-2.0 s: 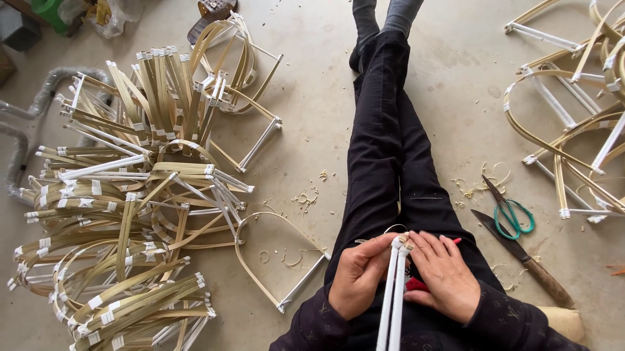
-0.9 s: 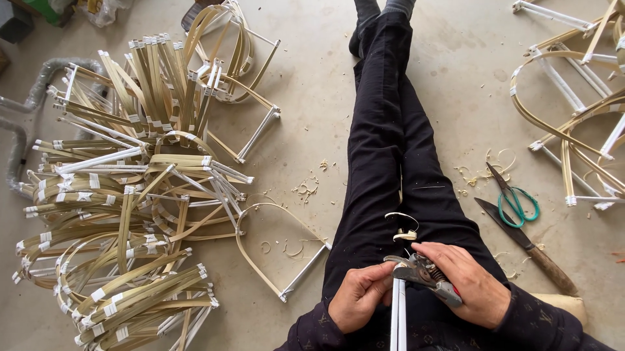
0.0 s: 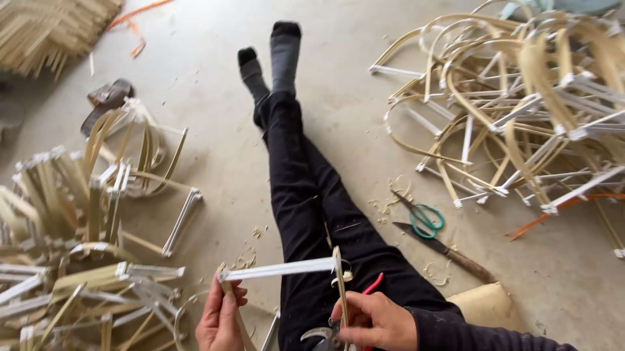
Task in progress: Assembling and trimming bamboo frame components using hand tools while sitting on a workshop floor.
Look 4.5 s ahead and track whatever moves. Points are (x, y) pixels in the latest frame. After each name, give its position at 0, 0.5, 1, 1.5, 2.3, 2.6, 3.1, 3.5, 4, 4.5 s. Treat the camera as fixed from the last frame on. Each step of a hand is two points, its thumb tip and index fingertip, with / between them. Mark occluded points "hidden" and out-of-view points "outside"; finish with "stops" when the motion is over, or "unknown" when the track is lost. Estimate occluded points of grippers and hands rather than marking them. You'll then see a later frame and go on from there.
red-handled pruning shears: (342, 330) (342, 330) (342, 330) (342, 330) (337, 260) (324, 294) (347, 259) (331, 274) (398, 230) (343, 305)
D-shaped bamboo frame with white crossbar: (225, 327) (225, 327) (225, 327) (211, 346) outside outside (268, 318) (309, 343) outside (244, 350)
curled bamboo shaving: (342, 275) (342, 275) (270, 252) (174, 257) stops
left hand: (226, 295)/(217, 273) (318, 281)/(316, 256) (258, 258)/(251, 247) (254, 320)/(262, 312) (269, 315)/(276, 296) (290, 312)/(298, 298) outside/(244, 333) (304, 338)/(302, 301) (308, 304)/(315, 285) (262, 292)/(275, 280)
right hand: (344, 337)/(339, 322) (504, 188)/(492, 161) outside/(332, 306) (379, 344)/(345, 304) (349, 265)/(340, 232) (352, 290)/(327, 265) (344, 286)/(333, 269) (324, 309)/(315, 286) (381, 258)/(380, 216) (363, 327)/(344, 270)

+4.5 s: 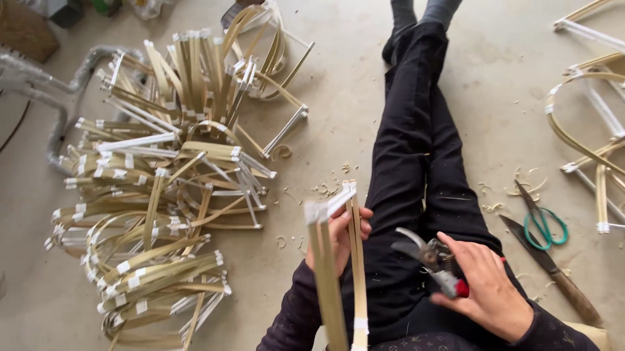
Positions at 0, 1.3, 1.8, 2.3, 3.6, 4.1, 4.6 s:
red-handled pruning shears: (439, 265) (422, 267) stops
wooden-handled knife: (551, 268) (551, 268) (514, 225) (537, 254) (415, 270) (413, 273) (409, 273)
D-shaped bamboo frame with white crossbar: (337, 255) (349, 272) (346, 277) (388, 289) (426, 287) stops
left hand: (349, 214)/(364, 209) (387, 254)/(398, 238) (390, 269)/(394, 246) (391, 270)/(397, 258) (396, 277)/(400, 273) stops
right hand: (437, 293)/(443, 233) (493, 202)/(494, 191) (512, 234)/(517, 220) (539, 235)/(533, 230) (417, 283)/(403, 265) (415, 285)/(400, 260) (415, 285)/(399, 252)

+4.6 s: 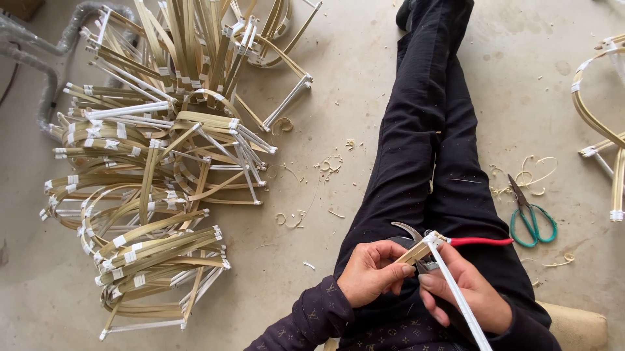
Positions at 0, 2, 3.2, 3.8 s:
wooden-handled knife: (426, 269) hidden outside outside
bunch of bamboo frames: (161, 261) (181, 228) (293, 220) (293, 220)
D-shaped bamboo frame with white crossbar: hidden hidden (211, 243) (294, 208)
left hand: (410, 270)/(413, 264) (156, 229)/(151, 215) (236, 246)/(250, 249) (270, 297)/(281, 280)
right hand: (429, 278)/(413, 243) (526, 166)/(525, 154) (436, 260)/(427, 232) (430, 265)/(418, 224)

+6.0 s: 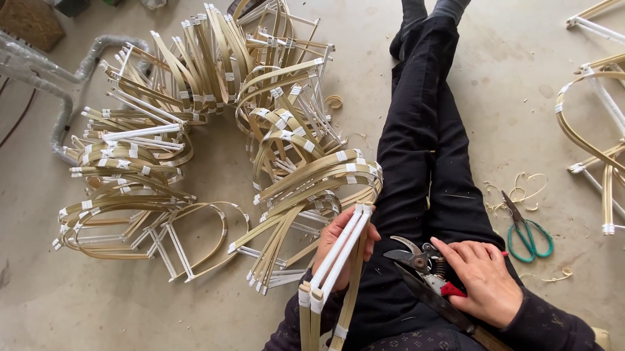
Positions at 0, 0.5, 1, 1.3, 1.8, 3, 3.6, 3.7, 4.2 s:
red-handled pruning shears: (434, 271) (577, 234) (459, 262) (449, 270) (451, 274) (450, 231) (499, 257) (578, 261) (525, 255)
D-shaped bamboo frame with white crossbar: (337, 273) (400, 291) (409, 290) (413, 298) (413, 301) (456, 300) (413, 301) (420, 302) (424, 300)
left hand: (358, 224)/(368, 207) (394, 250)/(405, 238) (401, 252)/(412, 241) (408, 259)/(419, 246) (412, 265)/(425, 255) (398, 324)/(418, 302) (419, 267)/(435, 253) (415, 267)/(434, 254) (419, 261)/(432, 253)
right hand: (451, 294)/(431, 234) (521, 232)/(545, 193) (461, 273)/(456, 225) (460, 289)/(444, 237) (448, 291)/(443, 240) (427, 251)/(418, 238) (487, 265)/(495, 227) (524, 254)/(546, 214) (494, 255)/(505, 224)

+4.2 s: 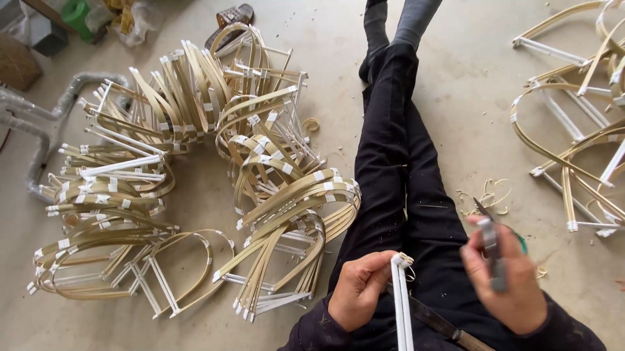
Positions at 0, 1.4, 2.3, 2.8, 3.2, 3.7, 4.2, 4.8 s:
red-handled pruning shears: (491, 252) (435, 265) stops
bunch of bamboo frames: (289, 232) (287, 225) (286, 213) stops
D-shaped bamboo frame with white crossbar: hidden (265, 250) (341, 220) (168, 257) (404, 257) (403, 252) (397, 253) (391, 277)
D-shaped bamboo frame with white crossbar: hidden hidden (389, 230) (363, 191) (377, 196) stops
left hand: (394, 266)/(406, 257) (261, 247)/(275, 242) (354, 283)/(359, 259) (212, 338)/(252, 314) unknown
right hand: (465, 254)/(472, 224) (555, 198)/(542, 188) (423, 246)/(404, 244) (426, 233)/(405, 220) (421, 241)/(402, 226) (421, 238)/(410, 241) (444, 285)/(445, 278) (424, 257)/(409, 254)

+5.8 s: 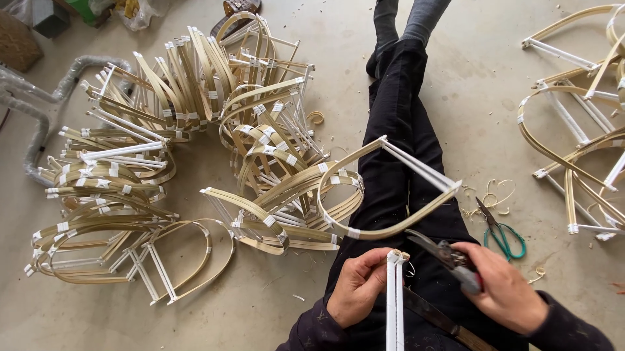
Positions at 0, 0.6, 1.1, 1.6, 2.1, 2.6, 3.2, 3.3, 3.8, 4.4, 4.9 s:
red-handled pruning shears: (453, 261) (573, 248) (454, 264) (446, 272) (436, 271) (410, 272) (424, 280) stops
D-shaped bamboo frame with white crossbar: (394, 302) (404, 307) (401, 308) (399, 316) (400, 316) (349, 267) (395, 225) (397, 228) (393, 205) (411, 208) (424, 209)
left hand: (393, 268)/(405, 258) (402, 273)/(412, 265) (397, 271)/(408, 258) (398, 280)/(409, 273) (397, 280)/(409, 269) (299, 218)/(301, 195) (342, 226)/(332, 193) (345, 228)/(334, 192) (383, 252)/(371, 208) (404, 267)/(401, 227) (407, 272)/(413, 249)
right hand: (463, 285)/(455, 243) (500, 261)/(504, 232) (448, 289)/(443, 243) (436, 304)/(423, 255) (427, 286)/(425, 268) (428, 327)/(411, 258) (458, 309)/(453, 280) (455, 312)/(452, 281) (433, 249)/(425, 226) (419, 251)/(416, 249) (546, 173)/(553, 181)

